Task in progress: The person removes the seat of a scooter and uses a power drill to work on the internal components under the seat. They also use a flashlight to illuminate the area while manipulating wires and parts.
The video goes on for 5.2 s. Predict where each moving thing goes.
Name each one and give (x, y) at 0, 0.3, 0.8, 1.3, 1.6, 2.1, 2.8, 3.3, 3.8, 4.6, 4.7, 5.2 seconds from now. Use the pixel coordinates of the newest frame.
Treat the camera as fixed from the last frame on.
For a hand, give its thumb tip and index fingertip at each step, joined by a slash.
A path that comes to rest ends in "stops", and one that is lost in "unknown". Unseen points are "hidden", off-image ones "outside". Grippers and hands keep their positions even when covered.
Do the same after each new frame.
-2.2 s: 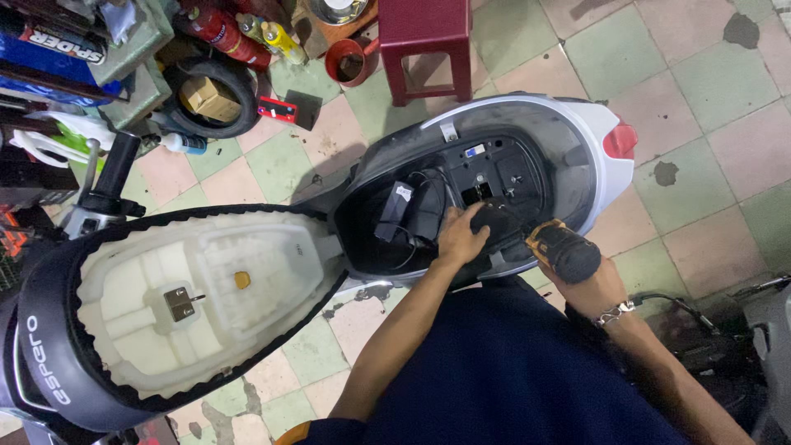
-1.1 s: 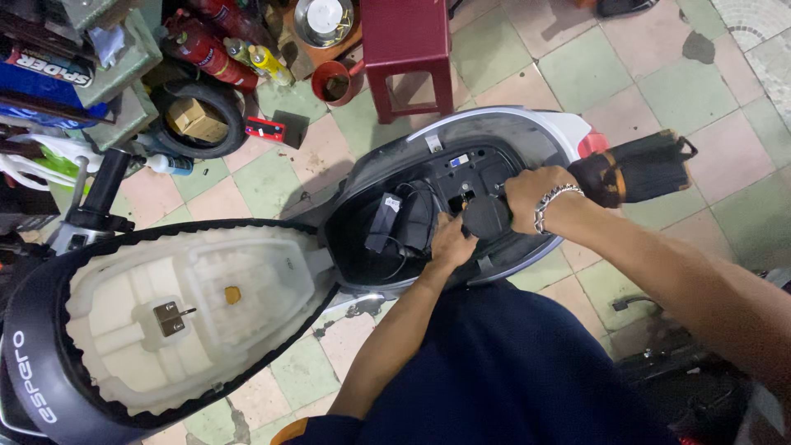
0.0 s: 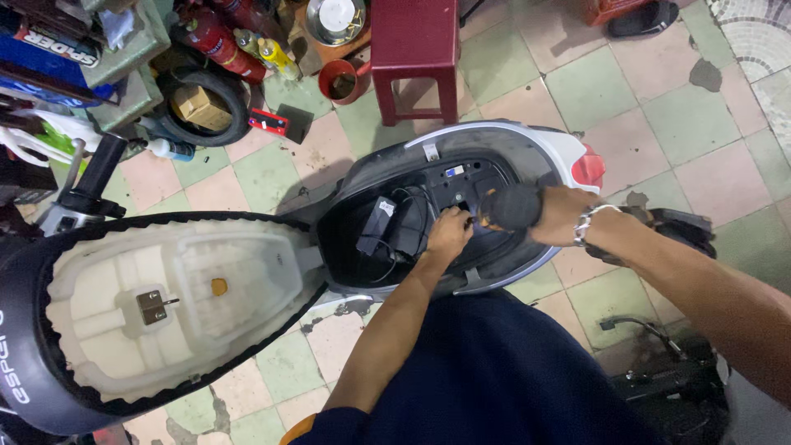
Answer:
black and orange cordless drill: (544, 213) (538, 204) (528, 194) (527, 175) (526, 178) (546, 187) (598, 272) (593, 271) (586, 273) (588, 273) (583, 274) (503, 349)
left hand: (471, 226)/(468, 218) (452, 215)/(451, 214) (459, 205)/(449, 198) (456, 207)/(447, 191) (455, 206)/(449, 198) (461, 203)/(457, 196) (493, 198)/(492, 189) (488, 185)/(484, 184) (481, 210)/(480, 204) (488, 198)/(486, 212) (478, 203)/(486, 215) (390, 302)/(393, 324)
right hand: (537, 231)/(548, 219) (531, 221)/(559, 199) (506, 207)/(516, 187) (497, 199)/(501, 180) (493, 199)/(501, 178) (539, 203)/(547, 188) (576, 285)/(586, 256) (569, 279)/(577, 253) (566, 285)/(576, 255) (564, 287)/(570, 259) (558, 287)/(564, 263) (500, 378)/(500, 340)

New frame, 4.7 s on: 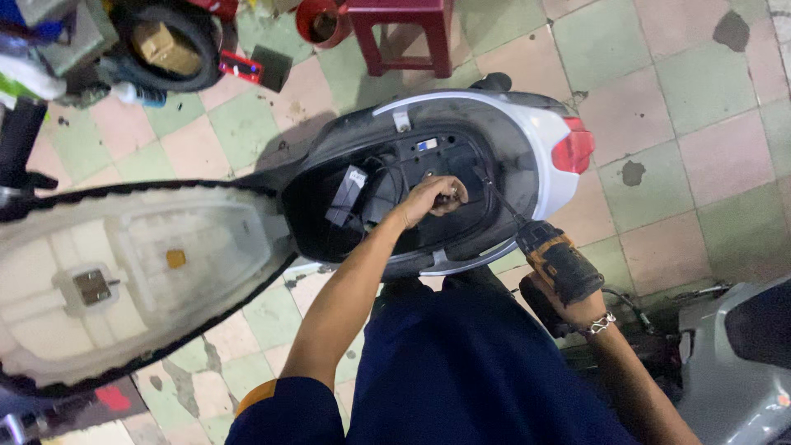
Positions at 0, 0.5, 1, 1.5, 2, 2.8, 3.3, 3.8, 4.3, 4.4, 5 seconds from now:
black and orange cordless drill: (557, 267) (473, 334) (399, 322) (397, 270) (390, 290) stops
black scooter seat: (121, 282) (121, 282) (121, 282) (121, 282) (121, 282) (219, 268) (279, 255) (361, 228) (370, 211) (369, 217) (343, 304)
left hand: (453, 188)/(461, 201) (361, 284)/(363, 305) (331, 243)/(332, 245) (295, 238)/(290, 234) (322, 297)/(323, 290) (270, 334)/(203, 349) (321, 328)/(255, 328) (378, 304)/(338, 278) (315, 267)/(334, 259) (310, 271)/(329, 258) (287, 378)/(304, 348)
right hand: (530, 280)/(538, 255) (464, 365)/(471, 324) (384, 339)/(394, 324) (389, 289)/(394, 271) (380, 299)/(382, 288) (448, 238)/(493, 237) (448, 239)/(462, 238) (466, 256)/(484, 238) (473, 187)/(479, 175) (470, 199)/(476, 177) (450, 311)/(459, 263)

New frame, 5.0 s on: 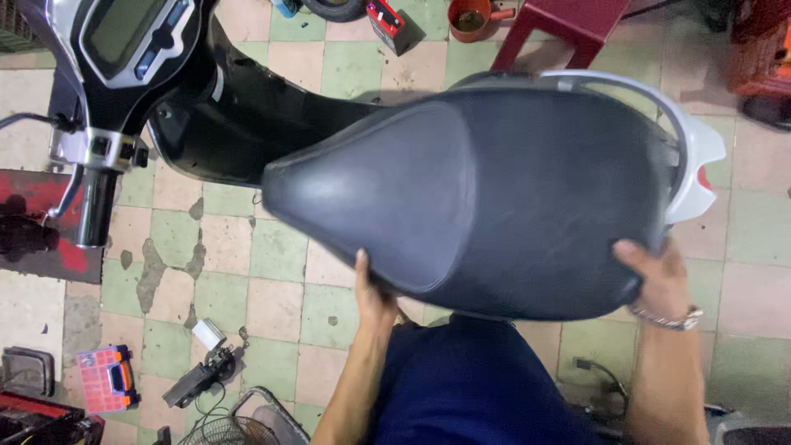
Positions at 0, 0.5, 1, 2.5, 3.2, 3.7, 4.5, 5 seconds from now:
black and orange cordless drill: (430, 263) (430, 263) (430, 263) (411, 276) (433, 224) (446, 177) (458, 181) (463, 175)
black scooter seat: (476, 201) (389, 282) (355, 277) (286, 256) stops
left hand: (360, 253)/(376, 243) (321, 304)/(335, 296) (320, 273)/(334, 276) (421, 305)/(403, 278) (456, 240)/(448, 209) (454, 195)/(456, 183) (464, 201)/(466, 190) (482, 198)/(485, 186)
right hand: (620, 246)/(629, 215) (451, 294)/(458, 286) (396, 283)/(410, 276) (401, 299)/(409, 271) (495, 198)/(475, 206) (488, 171)/(481, 178) (500, 176)/(496, 185) (502, 173)/(498, 186)

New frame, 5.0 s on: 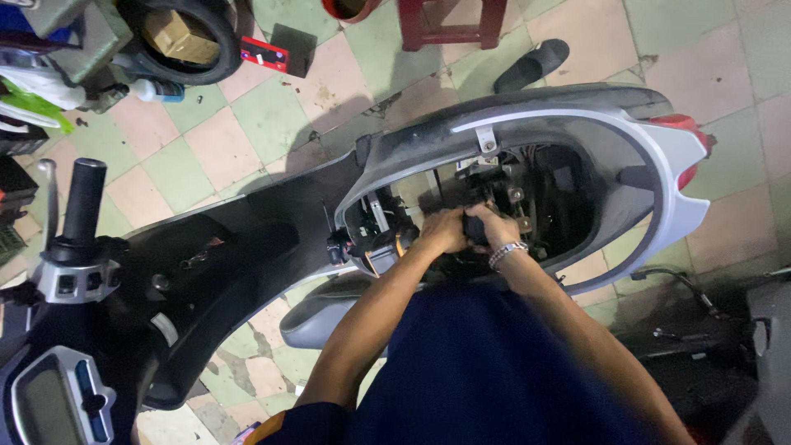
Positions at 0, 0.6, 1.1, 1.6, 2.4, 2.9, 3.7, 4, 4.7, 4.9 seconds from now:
black and orange cordless drill: (435, 236) (445, 237) (444, 240) (439, 237) (440, 248) (418, 281) (609, 232) (609, 190) (594, 155) (593, 146)
left hand: (467, 240)/(463, 216) (468, 241)/(463, 221) (462, 235)/(465, 219) (461, 233)/(464, 219) (453, 240)/(460, 224) (425, 292)/(432, 253) (473, 214)/(468, 205) (469, 183)/(470, 181) (480, 174)/(476, 184) (473, 175)/(468, 173)
right hand: (474, 208)/(478, 218) (474, 207)/(481, 217) (474, 209)/(478, 221) (475, 210)/(476, 217) (471, 223)/(479, 221) (449, 264)/(459, 249) (591, 271)/(649, 198) (603, 225)/(643, 147) (599, 153)/(663, 78) (597, 135)/(650, 60)

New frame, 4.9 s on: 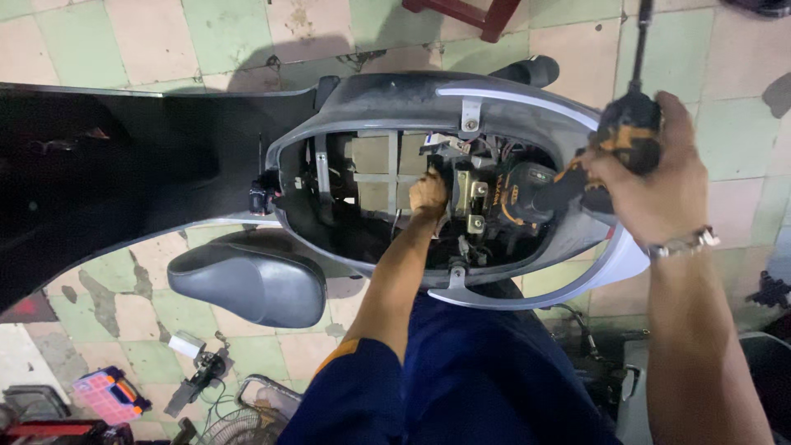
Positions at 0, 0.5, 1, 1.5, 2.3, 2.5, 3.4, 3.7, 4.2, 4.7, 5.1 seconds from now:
black and orange cordless drill: (581, 171) (560, 139) (565, 137) (565, 137) (565, 137) (565, 137) (565, 137) (562, 159) (444, 297) (412, 243) (413, 241)
left hand: (438, 170)/(433, 168) (439, 174)/(435, 182) (436, 176)/(434, 180) (439, 175)/(437, 178) (447, 177)/(440, 184) (445, 173)/(442, 182) (444, 175)/(436, 175) (402, 186)/(398, 191) (367, 215)/(369, 224) (354, 212)/(362, 228) (359, 211)/(362, 227)
right hand: (593, 158)/(668, 97) (593, 91)/(614, 48) (509, 263)/(521, 239) (426, 263)/(436, 240) (426, 262)/(443, 247) (425, 265)/(442, 250) (504, 228)/(531, 210) (536, 138)/(544, 141) (443, 260)/(448, 253) (424, 220)/(427, 225) (422, 218)/(423, 222)

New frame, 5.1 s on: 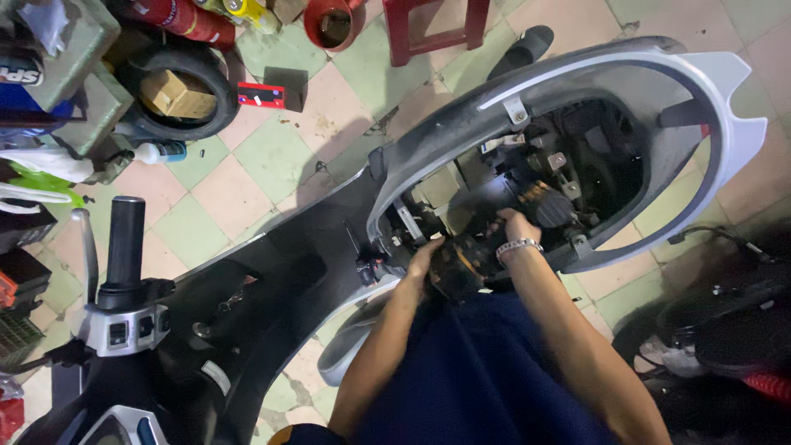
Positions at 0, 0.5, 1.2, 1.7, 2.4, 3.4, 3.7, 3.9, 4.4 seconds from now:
black and orange cordless drill: (504, 235) (505, 220) (509, 223) (504, 232) (657, 245) (652, 107) (652, 107) hidden hidden
left hand: (442, 235)/(451, 248) (464, 227)/(455, 222) (478, 210)/(471, 200) (498, 178)/(504, 166) (493, 208)/(485, 205) (469, 242)/(483, 248) (396, 268)/(396, 265) (381, 253)/(382, 253) (384, 227)/(374, 231)
right hand: (500, 211)/(503, 214) (501, 196)/(509, 192) (502, 201)/(502, 204) (495, 209)/(497, 212) (654, 240)/(651, 213) (597, 199)/(644, 165) (494, 228)/(488, 217) (496, 204)/(498, 177) (516, 186)/(501, 155)

